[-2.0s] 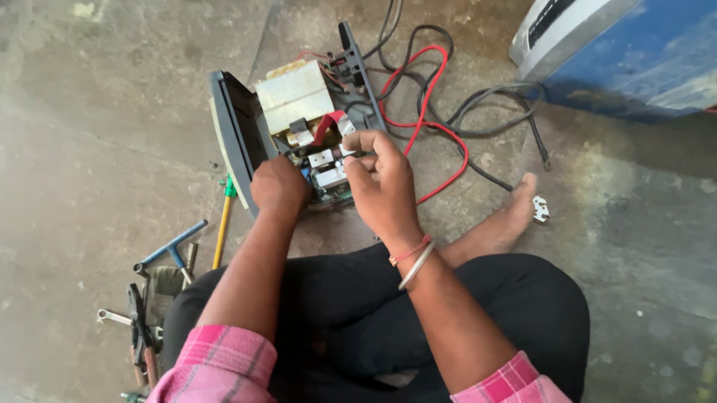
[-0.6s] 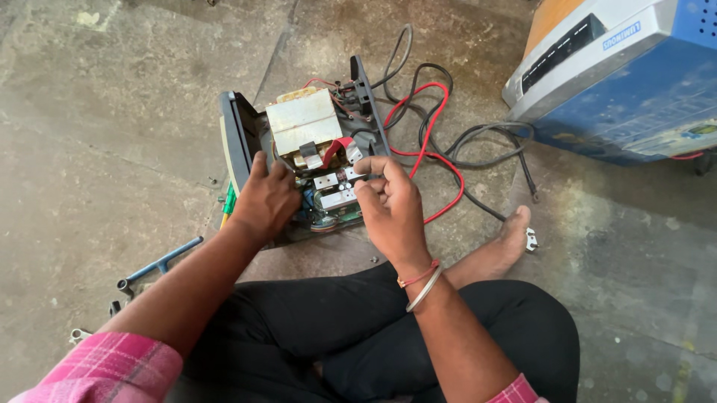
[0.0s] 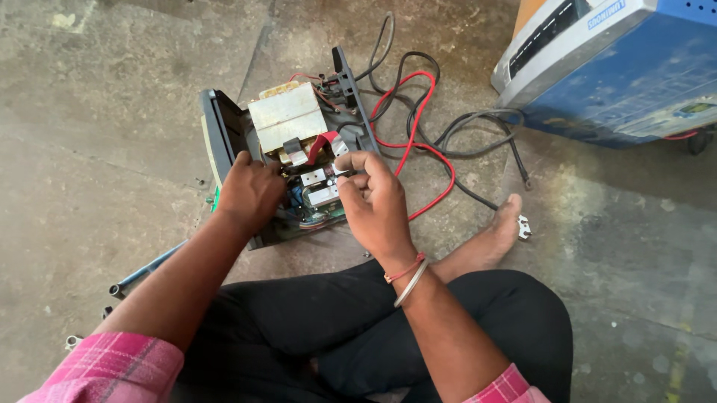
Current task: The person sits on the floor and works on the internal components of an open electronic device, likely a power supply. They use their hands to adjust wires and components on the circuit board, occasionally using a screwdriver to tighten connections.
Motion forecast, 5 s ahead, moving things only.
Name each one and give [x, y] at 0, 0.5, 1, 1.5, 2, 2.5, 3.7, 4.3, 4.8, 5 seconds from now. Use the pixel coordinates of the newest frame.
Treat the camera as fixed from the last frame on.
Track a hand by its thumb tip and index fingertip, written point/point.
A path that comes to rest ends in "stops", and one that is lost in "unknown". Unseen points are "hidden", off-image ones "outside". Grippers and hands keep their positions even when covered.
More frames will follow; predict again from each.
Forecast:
left hand: [275, 193]/[271, 197] [279, 185]/[279, 187] [283, 181]/[287, 186] [286, 185]/[289, 182] [286, 189]/[287, 184] [291, 178]/[296, 182] [295, 182]/[297, 178] [294, 178]/[296, 178] [275, 179]/[273, 172] [282, 170]/[286, 163]
right hand: [342, 179]/[341, 165] [345, 184]/[344, 172] [349, 194]/[347, 182] [354, 196]/[350, 186] [344, 193]/[340, 180] [346, 186]/[341, 174] [348, 186]/[345, 174] [350, 182]/[349, 167] stops

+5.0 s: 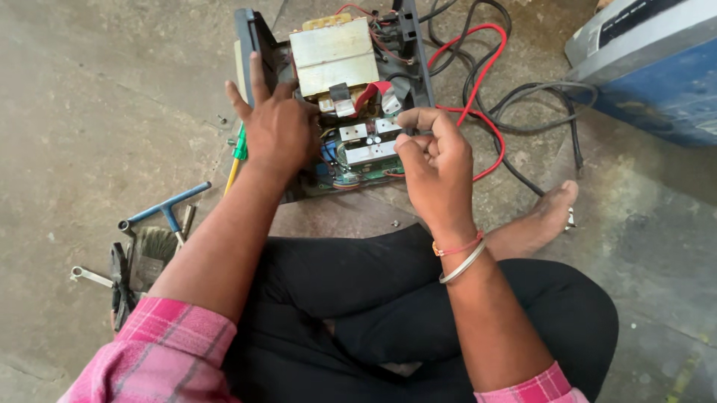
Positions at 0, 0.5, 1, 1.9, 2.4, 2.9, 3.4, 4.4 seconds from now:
left hand: [312, 116]/[316, 108] [299, 118]/[298, 117] [305, 123]/[302, 116] [306, 123]/[296, 120] [317, 115]/[304, 118] [318, 122]/[303, 121] [320, 129]/[307, 119] [310, 121]/[308, 127]
right hand: [400, 139]/[402, 123] [400, 136]/[401, 120] [404, 134]/[407, 118] [404, 137]/[407, 123] [412, 138]/[416, 119] [419, 140]/[424, 119] [418, 143]/[423, 121] [404, 142]/[407, 128]

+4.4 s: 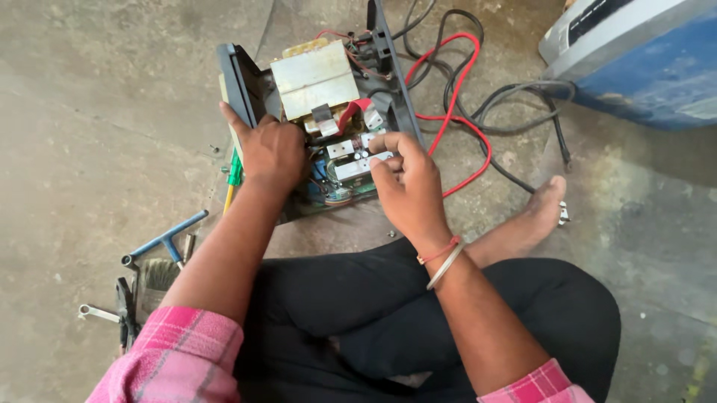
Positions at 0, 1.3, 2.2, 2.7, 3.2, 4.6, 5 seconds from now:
left hand: [290, 144]/[289, 150] [301, 210]/[302, 196] [305, 185]/[305, 186] [252, 131]/[219, 98] [252, 115]/[226, 89] [308, 185]/[307, 180] [303, 122]/[305, 112]
right hand: [374, 159]/[374, 145] [351, 211]/[335, 191] [326, 231]/[324, 199] [371, 160]/[380, 122] [382, 116]/[399, 85] [368, 126]/[360, 95] [365, 138]/[360, 101]

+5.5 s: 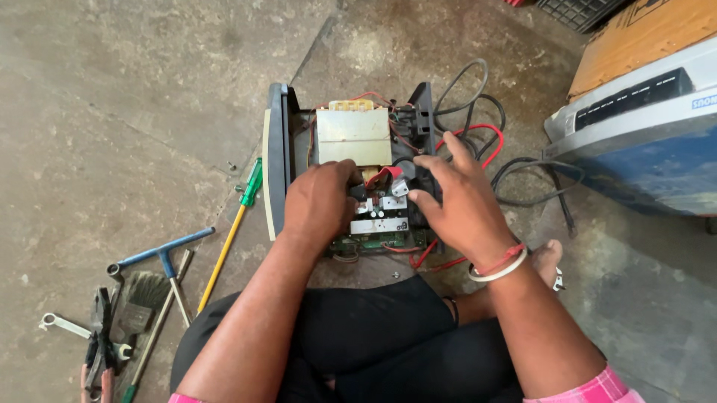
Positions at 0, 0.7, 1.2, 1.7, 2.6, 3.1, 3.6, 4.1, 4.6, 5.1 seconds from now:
red battery cable: [495, 151] [495, 151] [495, 151] [495, 151] [495, 151] [495, 151] [461, 186] [465, 189] [468, 195] [498, 156]
small metal bolt: [394, 274] [394, 274] hidden hidden [584, 286] [549, 184] [574, 178] [576, 182] [572, 181] hidden
left hand: [349, 201]/[353, 181] [344, 201]/[352, 185] [346, 194]/[353, 188] [364, 200]/[366, 196] [348, 203]/[341, 171] [423, 295]/[432, 266] [418, 284]/[414, 275] [426, 271]/[422, 264] [391, 249]/[391, 238] [405, 224]/[410, 217]
right hand: [413, 195]/[418, 158] [408, 261]/[406, 255] [403, 282]/[406, 281] [391, 288]/[385, 284] [592, 318]/[586, 277] [559, 202]/[553, 186] [577, 191]/[580, 174] [579, 195]/[582, 178] [577, 195]/[578, 178] [456, 227]/[451, 213]

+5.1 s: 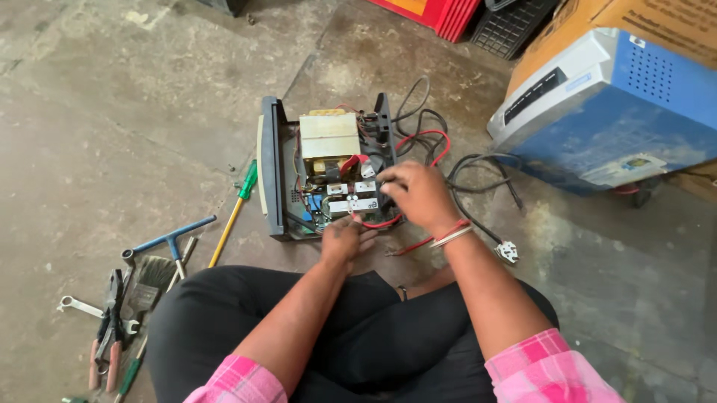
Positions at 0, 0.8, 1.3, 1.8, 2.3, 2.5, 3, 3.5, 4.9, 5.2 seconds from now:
red battery cable: [431, 165] [416, 177] stops
right hand: [385, 189]/[382, 179] [345, 204]/[343, 201] [346, 206]/[342, 206] [344, 210]/[342, 207] [343, 207]/[344, 202] [340, 208]/[344, 204] [339, 206]/[352, 203] [340, 203]/[354, 201] stops

